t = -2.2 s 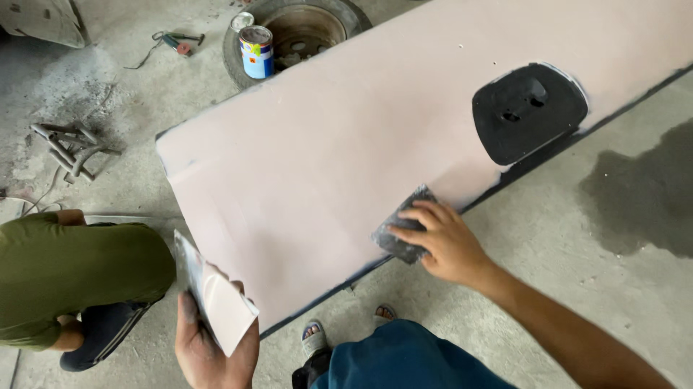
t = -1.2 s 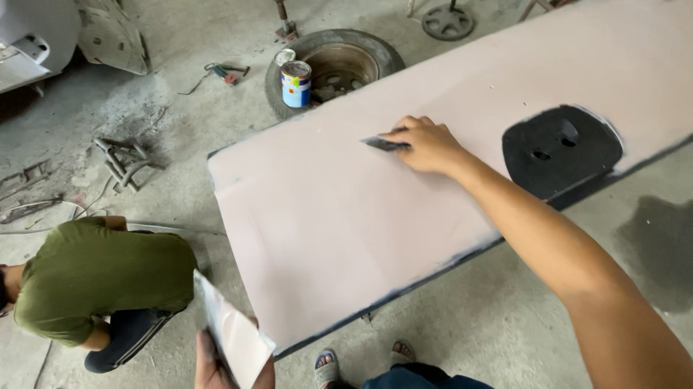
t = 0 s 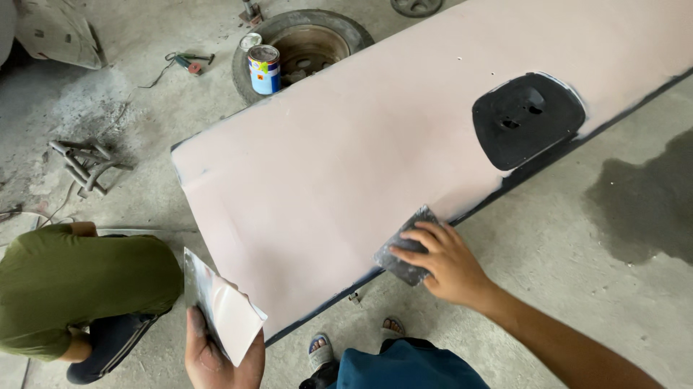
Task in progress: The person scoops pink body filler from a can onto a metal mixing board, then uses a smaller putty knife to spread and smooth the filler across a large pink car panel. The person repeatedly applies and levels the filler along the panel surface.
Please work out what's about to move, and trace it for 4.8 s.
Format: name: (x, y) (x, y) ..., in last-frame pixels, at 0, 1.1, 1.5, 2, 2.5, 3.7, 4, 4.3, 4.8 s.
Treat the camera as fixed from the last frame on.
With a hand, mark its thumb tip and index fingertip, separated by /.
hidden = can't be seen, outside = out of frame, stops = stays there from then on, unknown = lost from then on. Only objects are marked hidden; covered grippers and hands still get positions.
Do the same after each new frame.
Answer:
metal mixing board with pink filler: (222, 306) (341, 231) (278, 274) (285, 275) (303, 305) (262, 305) (270, 303) (282, 308) (294, 330)
dark rectangular putty spreader: (409, 247) (433, 229) (374, 92) (391, 146) (421, 260) (361, 104) (385, 149) (418, 222) (424, 269)
left hand: (188, 311)/(210, 279) (309, 235)/(329, 217) (272, 267)/(279, 243) (282, 261)/(288, 242) (298, 282)/(309, 261) (290, 320)/(267, 278) (281, 307)/(274, 274) (279, 297)/(287, 276) (286, 309)/(297, 290)
right hand: (423, 273)/(388, 252) (455, 247)/(411, 236) (384, 98)/(369, 94) (405, 157)/(384, 147) (434, 283)/(404, 261) (373, 108)/(359, 104) (406, 161)/(376, 158) (436, 246)/(398, 229) (439, 293)/(409, 269)

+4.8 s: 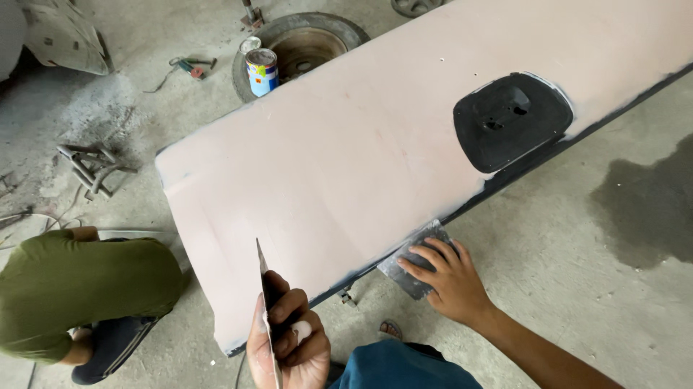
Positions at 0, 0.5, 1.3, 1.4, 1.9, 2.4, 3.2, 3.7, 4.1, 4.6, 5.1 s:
metal mixing board with pink filler: (267, 313) (263, 312) (229, 308) (226, 306) (234, 307) (252, 302) (317, 291) (312, 294) (303, 303) (300, 315) (299, 299)
dark rectangular putty spreader: (415, 260) (405, 266) (351, 89) (351, 93) (388, 185) (400, 263) (395, 315) (377, 333) (370, 338) (377, 351) (391, 345)
left hand: (262, 293)/(270, 274) (256, 296)/(266, 275) (238, 315)/(233, 288) (240, 316)/(230, 287) (232, 300)/(241, 280) (249, 291)/(259, 270) (288, 264)/(313, 254) (283, 272)/(312, 257) (279, 277)/(323, 262) (275, 282)/(302, 260) (276, 277)/(296, 255)
right hand: (430, 285)/(399, 261) (419, 291)/(389, 270) (361, 94)/(351, 89) (359, 98)/(348, 95) (411, 205)/(370, 192) (415, 292)/(385, 265) (408, 289)/(380, 300) (386, 315)/(355, 322) (381, 325)/(352, 339) (388, 333)/(360, 349) (404, 327)/(371, 329)

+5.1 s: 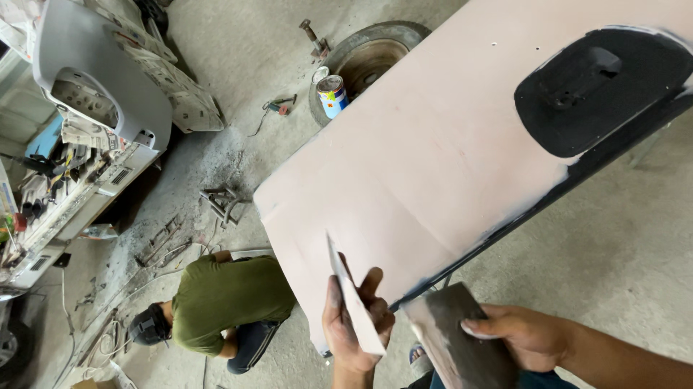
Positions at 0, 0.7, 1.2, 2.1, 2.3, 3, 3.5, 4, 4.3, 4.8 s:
metal mixing board with pink filler: (353, 299) (368, 290) (401, 292) (335, 327) (337, 329) (334, 274) (327, 298) (320, 335) (316, 322) (319, 309)
dark rectangular putty spreader: (459, 338) (486, 304) (471, 297) (379, 120) (384, 123) (466, 229) (417, 148) (380, 108) (383, 136) (447, 222)
left hand: (332, 283)/(343, 261) (340, 272)/(362, 255) (367, 269)/(390, 259) (306, 338)/(318, 316) (307, 341)/(320, 320) (306, 281)/(321, 261) (299, 306)/(312, 282) (290, 348)/(303, 325) (285, 335)/(302, 311) (290, 318)/(305, 293)
right hand: (467, 319)/(437, 325) (490, 274)/(466, 283) (469, 269)/(454, 294) (388, 123)/(377, 121) (392, 124)/(382, 123) (487, 255)/(445, 237) (434, 162)/(411, 145) (383, 115)/(379, 109) (392, 143)/(378, 139) (468, 247)/(429, 231)

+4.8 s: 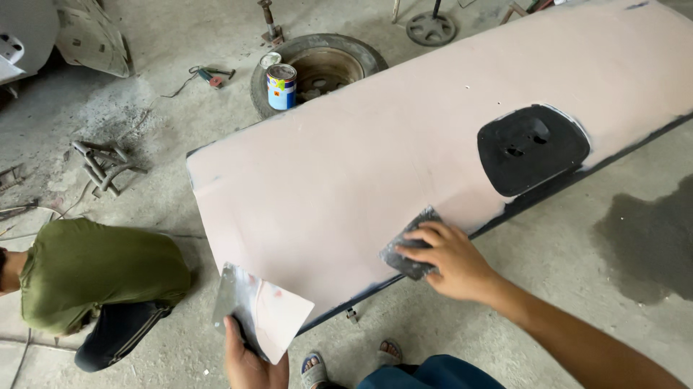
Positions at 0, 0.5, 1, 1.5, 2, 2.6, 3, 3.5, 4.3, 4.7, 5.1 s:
metal mixing board with pink filler: (261, 311) (287, 302) (372, 313) (337, 287) (273, 316) (268, 307) (312, 283) (306, 285) (251, 348) (263, 325) (282, 297)
dark rectangular putty spreader: (414, 245) (447, 291) (430, 282) (430, 327) (404, 103) (411, 136) (462, 250) (478, 235) (389, 102) (410, 138) (449, 204)
left hand: (225, 317)/(246, 290) (257, 315)/(274, 293) (352, 313)/(369, 305) (305, 283)/(328, 278) (229, 335)/(243, 306) (226, 319)/(242, 295) (279, 288)/(286, 261) (272, 294)/(279, 268) (213, 367)/(228, 342) (222, 339)/(238, 315) (246, 307)/(257, 286)
right hand: (427, 273)/(394, 251) (468, 317)/(432, 282) (463, 306)/(409, 289) (454, 345)/(398, 342) (420, 106)/(401, 105) (432, 138)/(403, 138) (475, 273)/(444, 251) (490, 258)/(457, 232) (397, 107)/(387, 101) (423, 147)/(401, 138) (461, 229)/(427, 209)

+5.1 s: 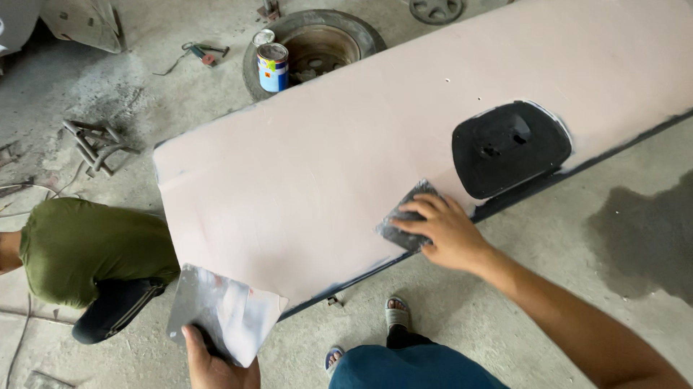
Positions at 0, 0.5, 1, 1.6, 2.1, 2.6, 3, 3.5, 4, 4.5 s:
metal mixing board with pink filler: (225, 313) (241, 308) (225, 334) (212, 342) (218, 332) (240, 321) (379, 286) (409, 258) (258, 266) (222, 299)
dark rectangular putty spreader: (410, 218) (413, 278) (375, 133) (354, 123) (402, 212) (413, 283) (439, 324) (476, 243) (403, 127) (382, 111)
left hand: (180, 327)/(203, 300) (200, 322)/(215, 293) (180, 350)/(200, 319) (167, 361)/(185, 330) (173, 350)/(200, 319) (201, 338)/(219, 306) (358, 280)/(389, 269) (392, 249)/(405, 259) (224, 274)/(239, 252) (183, 305)/(196, 284)
right hand: (422, 244)/(388, 223) (422, 304)/(396, 281) (384, 147)/(370, 131) (363, 132)/(349, 125) (417, 239)/(382, 219) (422, 310)/(393, 285) (443, 347)/(418, 319) (494, 269)/(440, 256) (407, 136)/(396, 123) (388, 120)/(377, 112)

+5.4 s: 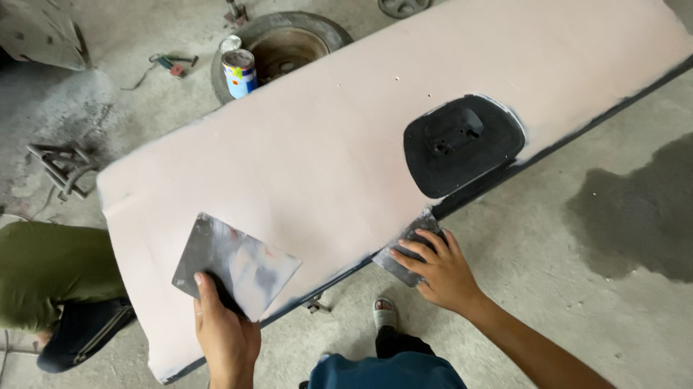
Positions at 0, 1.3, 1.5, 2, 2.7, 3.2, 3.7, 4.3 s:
metal mixing board with pink filler: (236, 266) (199, 316) (202, 304) (233, 277) (389, 243) (386, 227) (401, 228) (317, 247)
dark rectangular putty spreader: (410, 250) (368, 154) (389, 193) (407, 245) (472, 226) (431, 263) (454, 256) (429, 235)
left hand: (198, 276)/(211, 255) (154, 332)/(170, 312) (162, 318)/(178, 298) (197, 291)/(210, 270) (361, 233)/(385, 232) (364, 211)/(384, 204) (381, 220)/(411, 221) (286, 244)/(299, 236)
right hand: (419, 277)/(391, 251) (381, 174)/(356, 162) (403, 218)/(369, 200) (418, 277)/(385, 249) (493, 244)/(445, 217) (445, 282)/(405, 276) (452, 279)/(424, 263) (454, 243)/(397, 248)

